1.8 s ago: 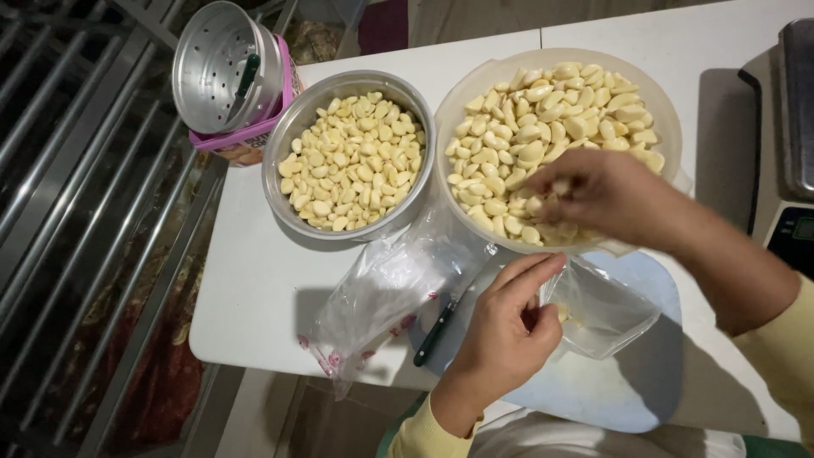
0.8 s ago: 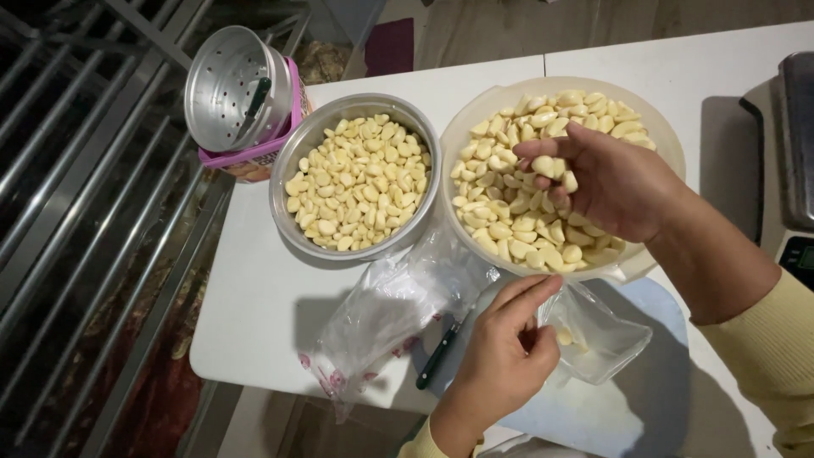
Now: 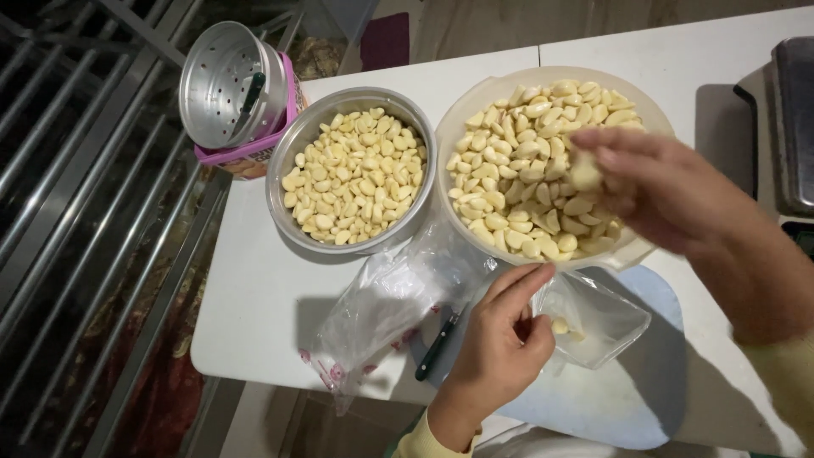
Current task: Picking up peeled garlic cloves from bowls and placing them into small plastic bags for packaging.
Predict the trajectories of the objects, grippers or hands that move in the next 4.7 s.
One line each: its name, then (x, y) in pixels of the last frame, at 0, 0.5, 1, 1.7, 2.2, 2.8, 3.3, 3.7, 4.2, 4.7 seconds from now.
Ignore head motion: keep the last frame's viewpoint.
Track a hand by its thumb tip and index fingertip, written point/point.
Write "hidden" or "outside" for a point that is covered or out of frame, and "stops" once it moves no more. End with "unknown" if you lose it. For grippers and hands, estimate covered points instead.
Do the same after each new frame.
small clear plastic bag: (588, 323) (551, 315) (548, 308) (549, 308) (554, 311) (561, 308) (549, 313) (542, 321) (542, 300) (550, 314)
few peeled garlic cloves: hidden hidden hidden hidden (616, 134) (569, 135) (557, 290) hidden hidden hidden
left hand: (540, 317)/(551, 266) (547, 325)/(556, 266) (527, 313)/(538, 258) (532, 313)/(542, 258) (532, 314)/(537, 259) (540, 313)/(547, 258) (551, 311)/(550, 258) (548, 321)/(538, 251) (505, 305)/(485, 222) (507, 328)/(492, 243)
right hand: (600, 163)/(567, 149) (569, 344)/(551, 309) (524, 191)/(508, 175) (484, 198)/(489, 203) (609, 129)/(611, 121) (564, 147)/(568, 130) (552, 307)/(556, 305) (561, 313)/(536, 276) (644, 271)/(636, 252) (561, 364)/(544, 349)

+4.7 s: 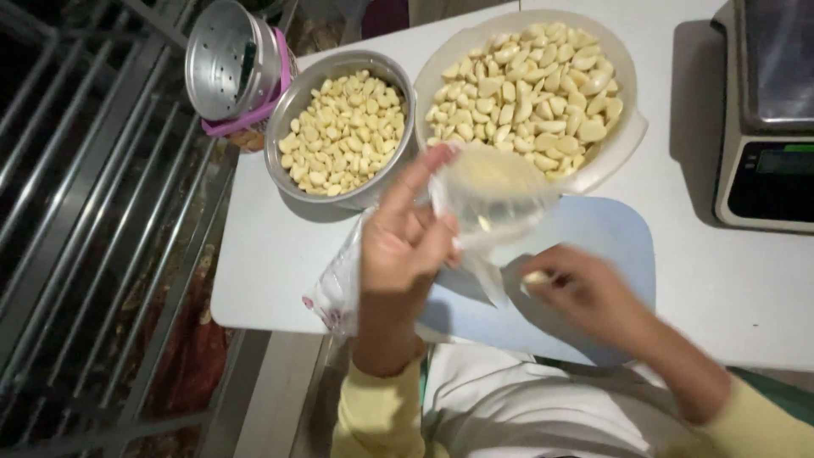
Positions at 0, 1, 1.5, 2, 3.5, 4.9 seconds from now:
small clear plastic bag: (491, 210) (516, 244) (509, 245) (509, 248) (520, 240) (518, 240)
few peeled garlic cloves: hidden hidden hidden (449, 153) (541, 167) (509, 102)
left hand: (453, 224)/(438, 150) (482, 258)/(490, 212) (477, 258)/(483, 208) (476, 260)/(488, 209) (490, 246)/(491, 194) (486, 245)/(485, 194)
right hand: (533, 287)/(517, 275) (584, 129)/(587, 109) (442, 142)/(433, 131) (440, 158)/(441, 149) (554, 138)/(496, 146) (509, 79)/(479, 78)

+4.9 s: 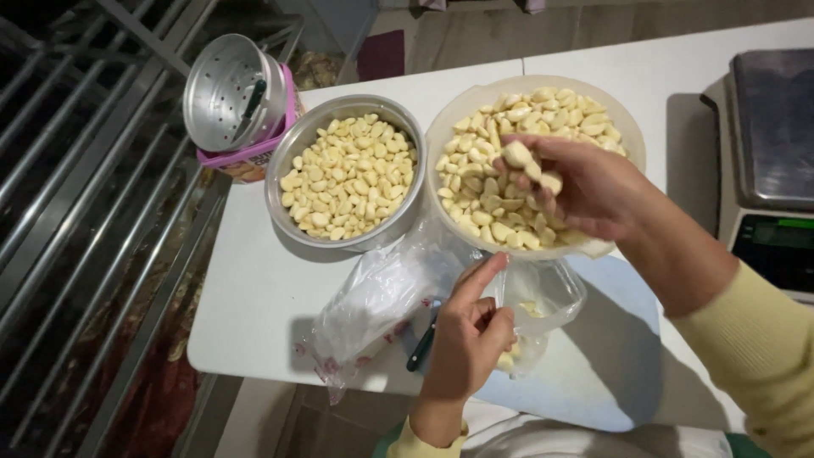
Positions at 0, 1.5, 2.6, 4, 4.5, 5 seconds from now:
small clear plastic bag: (538, 305) (610, 297) (557, 314) (549, 311) stops
left hand: (505, 309)/(503, 255) (568, 309)/(585, 244) (526, 313)/(546, 303) (517, 143)/(523, 142) (561, 185)/(569, 169) (506, 132)/(521, 136)
right hand: (531, 146)/(499, 141) (616, 311)/(618, 242) (596, 311)/(572, 287) (589, 152)/(576, 128) (619, 142)/(596, 112) (613, 138)/(602, 115)

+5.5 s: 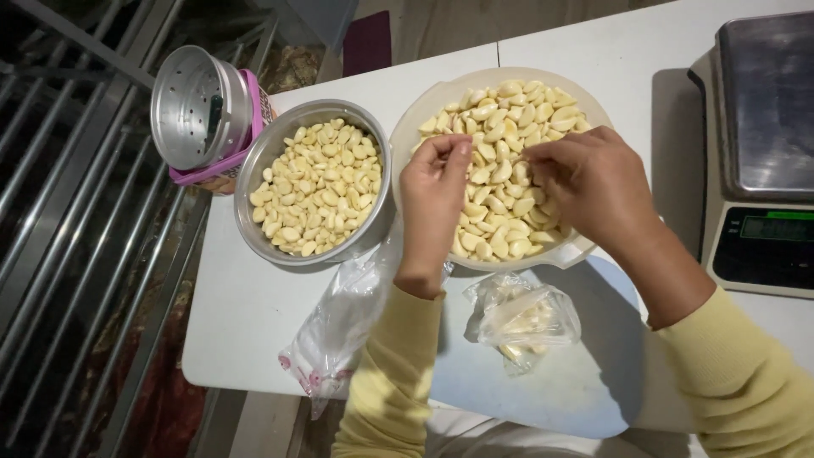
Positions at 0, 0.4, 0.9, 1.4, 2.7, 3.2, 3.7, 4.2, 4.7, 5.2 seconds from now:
handful of peeled garlic cloves: (482, 154) (481, 157) (480, 159) hidden hidden hidden (479, 147) (422, 150) (443, 145) (466, 141)
handful of peeled garlic cloves: hidden hidden hidden hidden hidden (559, 112) (566, 116) (573, 119) (581, 122) (575, 126)
left hand: (467, 145)/(468, 139) (481, 175)/(486, 167) (467, 159)/(475, 146) (495, 168)/(491, 142) (443, 127)/(450, 112) (483, 149)/(477, 132) (483, 154)/(484, 141) (402, 112)/(427, 128) (472, 126)/(468, 118) (476, 109)/(480, 107)
right hand: (543, 175)/(531, 157) (599, 106)/(578, 100) (510, 184)/(505, 171) (535, 120)/(530, 134) (514, 112)/(502, 113) (551, 104)/(545, 97) (498, 112)/(498, 109) (504, 118)/(511, 116) (598, 85)/(571, 95) (595, 91)/(565, 86)

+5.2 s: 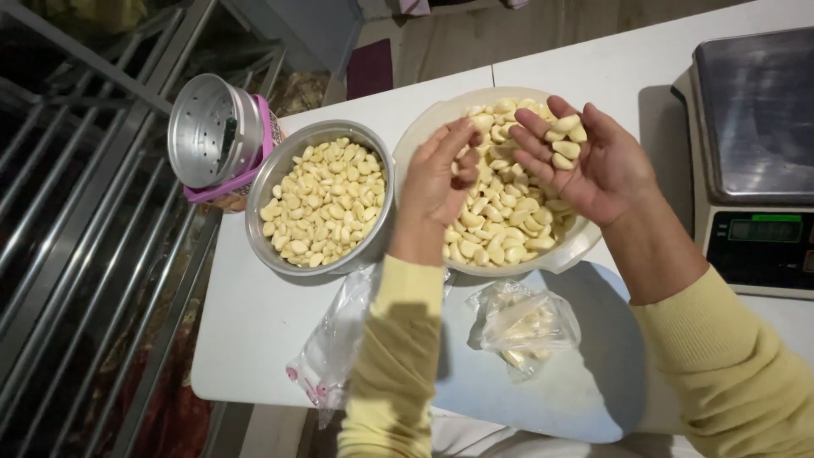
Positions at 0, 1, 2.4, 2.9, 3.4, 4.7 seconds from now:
small clear plastic bag: (525, 327) (525, 327) (525, 327) (525, 327) (558, 338) (518, 327)
handful of peeled garlic cloves: (463, 155) (511, 212) (574, 321) (560, 329) (517, 319) hidden
handful of peeled garlic cloves: (565, 140) (551, 204) hidden hidden hidden hidden
left hand: (470, 126)/(475, 125) (452, 185)/(511, 159) (550, 279)/(585, 266) (530, 291)/(561, 278) (494, 293)/(509, 281) (568, 359)/(563, 304)
right hand: (581, 107)/(553, 103) (586, 178)/(553, 144) (611, 299)/(585, 226) (637, 290)/(628, 267) (583, 334)/(557, 326) (569, 369)/(556, 296)

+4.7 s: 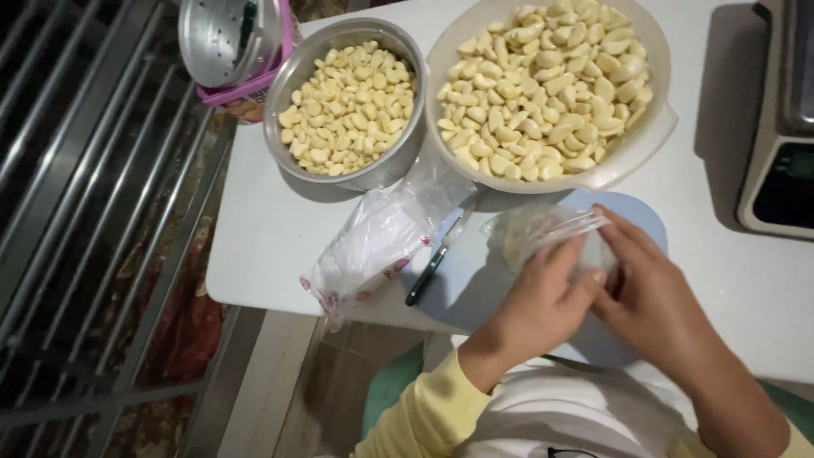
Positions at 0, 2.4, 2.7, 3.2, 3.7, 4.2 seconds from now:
small clear plastic bag: (547, 239) (490, 259) stops
left hand: (597, 272)/(597, 219) (318, 107)/(330, 96) (306, 100)/(317, 88) (334, 106)/(336, 87) (299, 83)/(309, 72) (309, 87)/(313, 78)
right hand: (590, 289)/(587, 217) (481, 67)/(475, 28) (396, 120)/(380, 105) (392, 96)/(379, 79) (381, 93)/(369, 78) (376, 94)/(366, 83)

